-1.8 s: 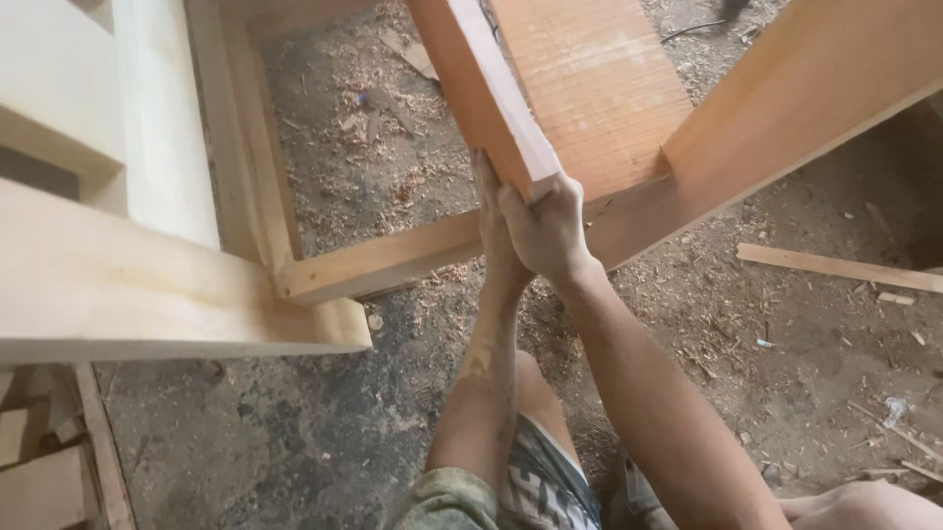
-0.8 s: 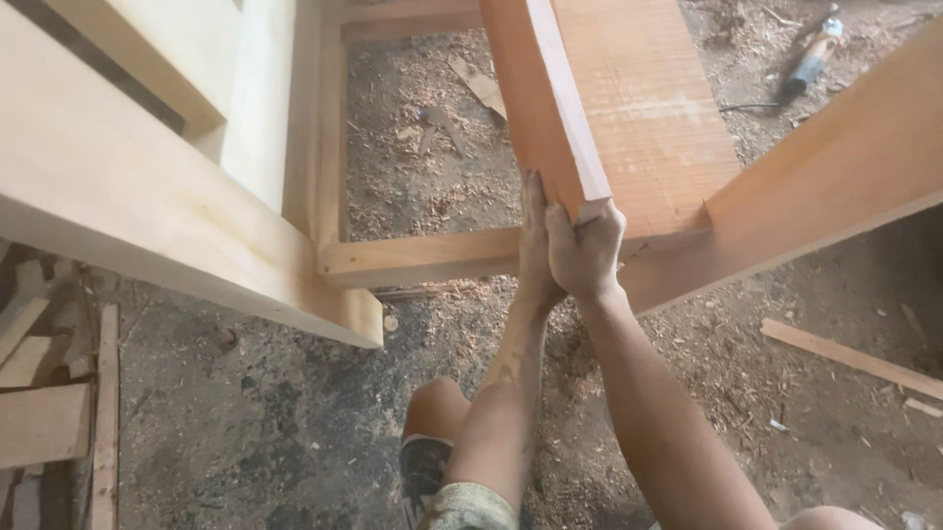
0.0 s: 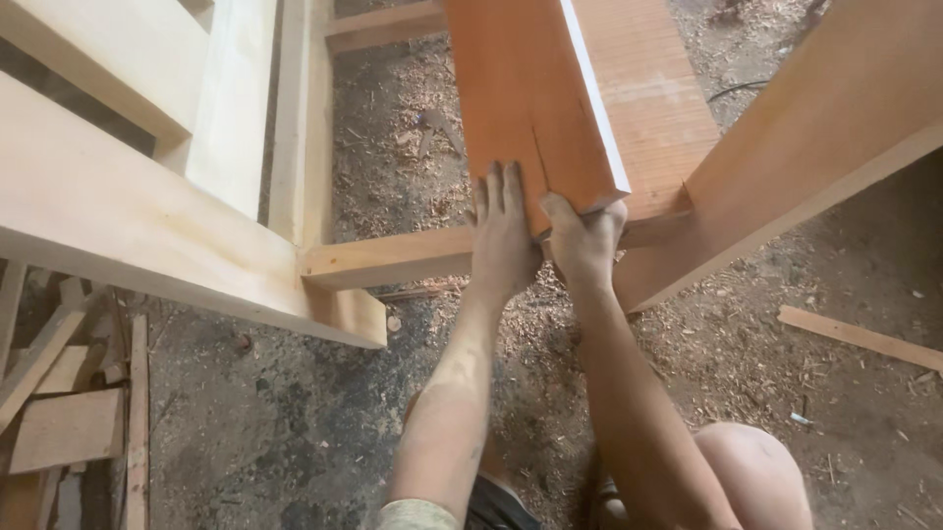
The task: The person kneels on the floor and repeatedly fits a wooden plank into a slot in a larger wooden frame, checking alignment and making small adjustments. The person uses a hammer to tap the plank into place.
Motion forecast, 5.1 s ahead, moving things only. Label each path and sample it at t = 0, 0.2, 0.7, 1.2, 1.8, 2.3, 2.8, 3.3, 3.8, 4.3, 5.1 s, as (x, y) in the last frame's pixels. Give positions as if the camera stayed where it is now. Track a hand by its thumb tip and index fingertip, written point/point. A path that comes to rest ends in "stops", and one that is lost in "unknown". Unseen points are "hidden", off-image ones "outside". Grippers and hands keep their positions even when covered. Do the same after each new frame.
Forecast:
reddish wooden plank with a cracked end: (528, 96) (517, 97) (529, 90) (549, 40) (489, 56) (495, 55) (500, 104) (530, 100) (504, 126) (504, 95) (507, 61)
left hand: (535, 231)/(504, 163) (505, 227)/(491, 159) (495, 223)/(487, 142) (517, 186)/(517, 117) (479, 160)/(489, 121) (499, 179)/(514, 145) (481, 204)/(507, 169) (521, 145)/(515, 85) (498, 159)/(456, 145) (575, 192)/(562, 159) (582, 193)/(566, 155)
right hand: (549, 200)/(557, 183) (533, 204)/(533, 190) (551, 181)/(557, 172) (565, 170)/(571, 158) (522, 163)/(526, 162) (543, 184)/(549, 184) (609, 266)/(605, 253) (608, 261)/(612, 248) (601, 259)/(613, 247) (608, 193)/(620, 186) (610, 196)/(615, 188)

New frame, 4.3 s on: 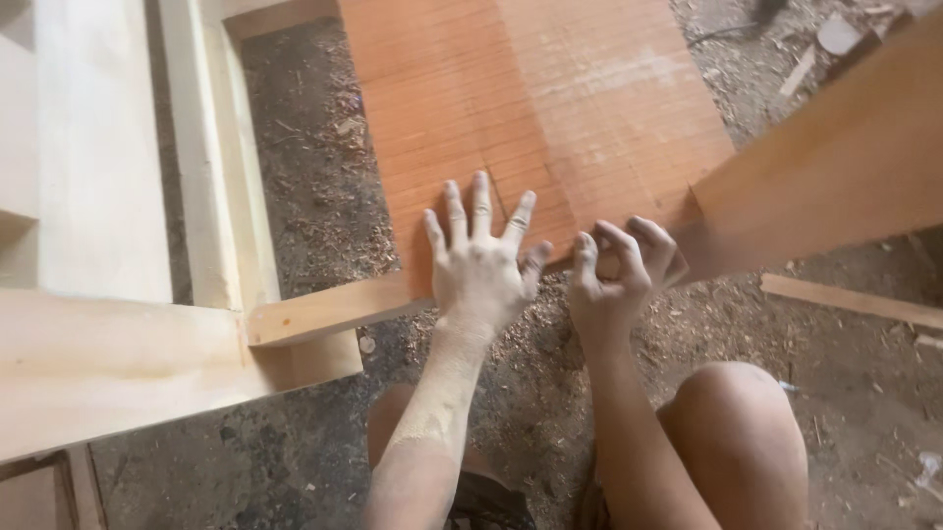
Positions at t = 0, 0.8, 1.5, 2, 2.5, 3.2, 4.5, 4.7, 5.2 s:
reddish wooden plank with a cracked end: (449, 125) (448, 79) (427, 10) (423, 3) outside (431, 30) (437, 48) stops
left hand: (550, 242)/(528, 195) (558, 239)/(533, 189) (558, 233)/(532, 184) (559, 237)/(531, 187) (548, 219)/(532, 182) (538, 223)/(522, 185) (545, 221)/(522, 185) stops
right hand: (587, 236)/(600, 228) (589, 238)/(594, 227) (579, 251)/(602, 224) (567, 252)/(591, 225) (549, 232)/(565, 196) (540, 229)/(551, 202) (535, 237)/(545, 203) (534, 238)/(547, 203) (530, 237)/(547, 189)

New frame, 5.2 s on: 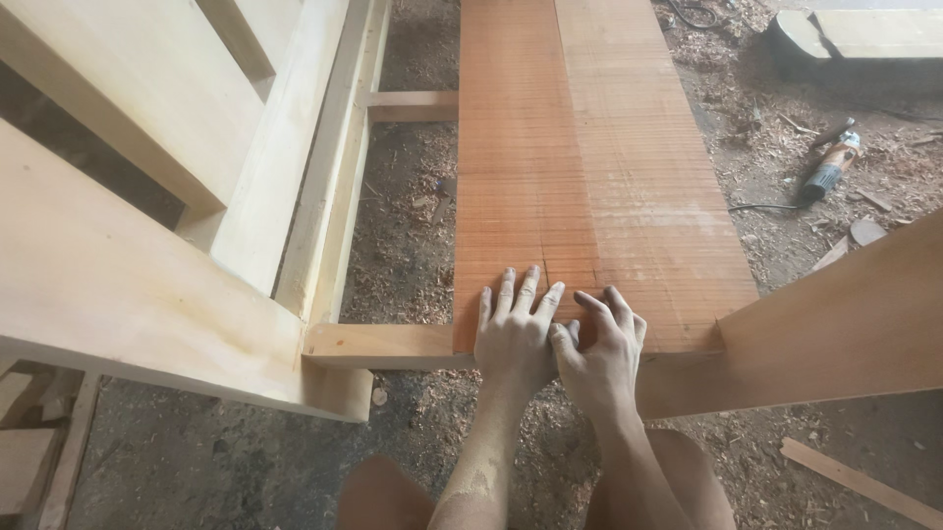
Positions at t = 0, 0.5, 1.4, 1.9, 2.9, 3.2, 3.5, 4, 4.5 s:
reddish wooden plank with a cracked end: (517, 165) (518, 163) (527, 230) (534, 201) (547, 183) (570, 153) (589, 148) (621, 151) (607, 149)
left hand: (574, 321)/(556, 285) (563, 323)/(557, 281) (476, 271)/(427, 252) (468, 244)/(460, 267) (472, 232)/(483, 254) (532, 216)/(518, 183) (578, 249)/(589, 208) (622, 290)/(587, 249) (605, 282)/(587, 252)
right hand: (557, 330)/(580, 294) (555, 330)/(577, 293) (590, 362)/(584, 367) (584, 346)/(562, 356) (591, 309)/(597, 317) (596, 278)/(628, 257) (620, 266)/(656, 236) (654, 265)/(682, 216) (637, 262)/(673, 203)

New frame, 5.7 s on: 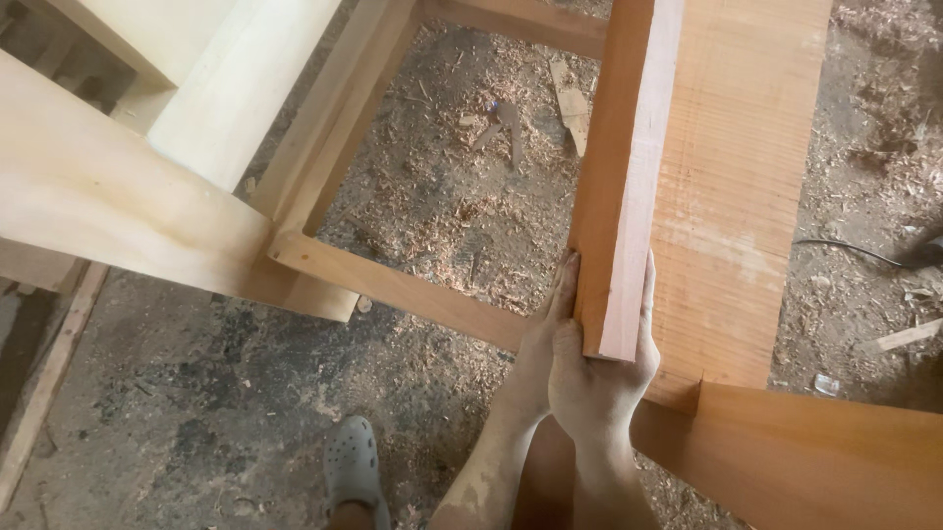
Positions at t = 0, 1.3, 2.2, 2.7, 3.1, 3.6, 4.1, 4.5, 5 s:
reddish wooden plank with a cracked end: (629, 174) (592, 182) (590, 206) (599, 186) (605, 179) (603, 176) (581, 228) (583, 267) (605, 291)
left hand: (589, 315)/(572, 256) (592, 350)/(549, 263) (598, 354)/(551, 267) (606, 347)/(559, 260) (602, 344)/(558, 260) (604, 346)/(555, 260) (586, 353)/(546, 273) (584, 335)/(576, 279) (623, 343)/(598, 283)
right hand: (577, 327)/(646, 259) (548, 339)/(602, 272) (551, 344)/(609, 273) (561, 347)/(629, 266) (564, 341)/(631, 260) (563, 339)/(602, 276) (545, 340)/(598, 273) (559, 312)/(620, 270) (578, 311)/(627, 264)

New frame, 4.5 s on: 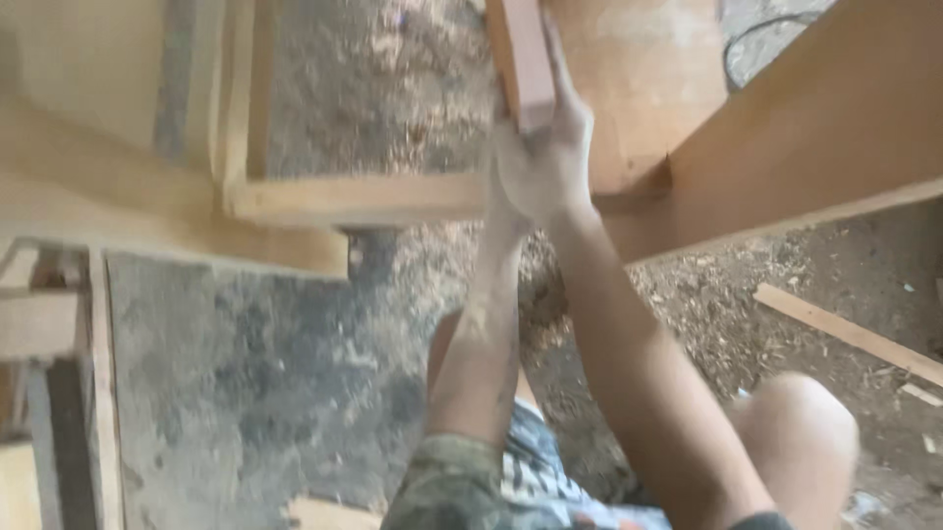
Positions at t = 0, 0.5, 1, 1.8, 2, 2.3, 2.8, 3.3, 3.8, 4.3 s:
reddish wooden plank with a cracked end: (520, 56) (546, 64) (552, 82) (539, 69) (537, 70) (541, 64) (541, 55) (540, 47) (538, 39) outside
left hand: (550, 133)/(526, 88) (586, 119)/(543, 73) (589, 118)/(530, 67) (571, 119)/(535, 77) (568, 122)/(527, 74) (576, 125)/(516, 63) (582, 119)/(515, 56) (565, 134)/(512, 96) (582, 128)/(517, 62) (565, 115)/(528, 73)
right hand: (511, 102)/(550, 28) (527, 91)/(551, 14) (529, 85)/(539, 54) (520, 109)/(558, 11) (522, 113)/(567, 11) (518, 112)/(558, 17) (523, 116)/(552, 26) (513, 138)/(511, 113) (521, 120)/(558, 31) (521, 119)/(562, 28)

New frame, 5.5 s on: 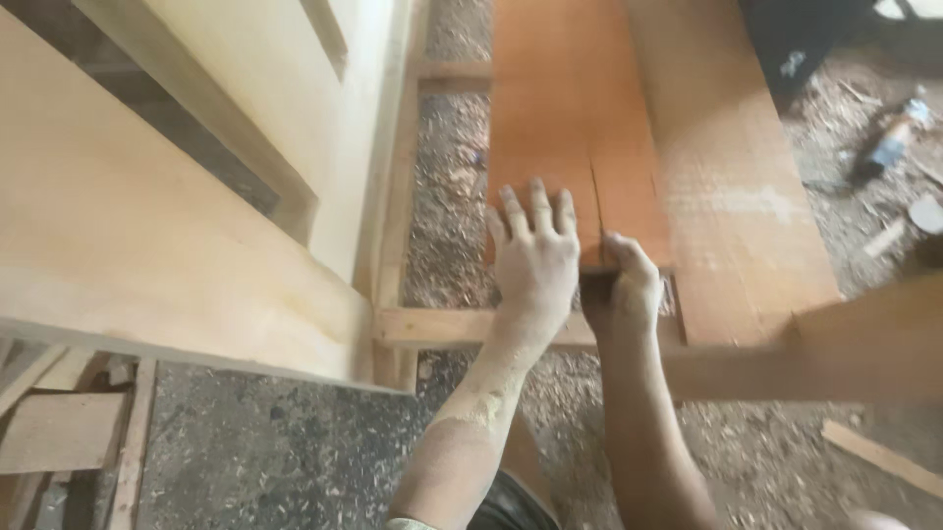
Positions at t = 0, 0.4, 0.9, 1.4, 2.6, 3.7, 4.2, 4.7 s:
reddish wooden plank with a cracked end: (572, 125) (603, 130) (593, 202) (681, 229) (564, 257) (561, 262) (557, 236) (563, 239)
left hand: (556, 250)/(560, 194) (587, 270)/(611, 231) (584, 316)/(601, 282) (607, 238)/(647, 200) (536, 231)/(523, 220) (541, 229)/(524, 215) stops
right hand: (611, 240)/(616, 232) (636, 277)/(641, 283) (642, 358)/(639, 334) (747, 416)/(757, 393) (692, 360)/(715, 361) (696, 359)/(714, 358) (696, 358)/(713, 360) (685, 358)/(705, 367)

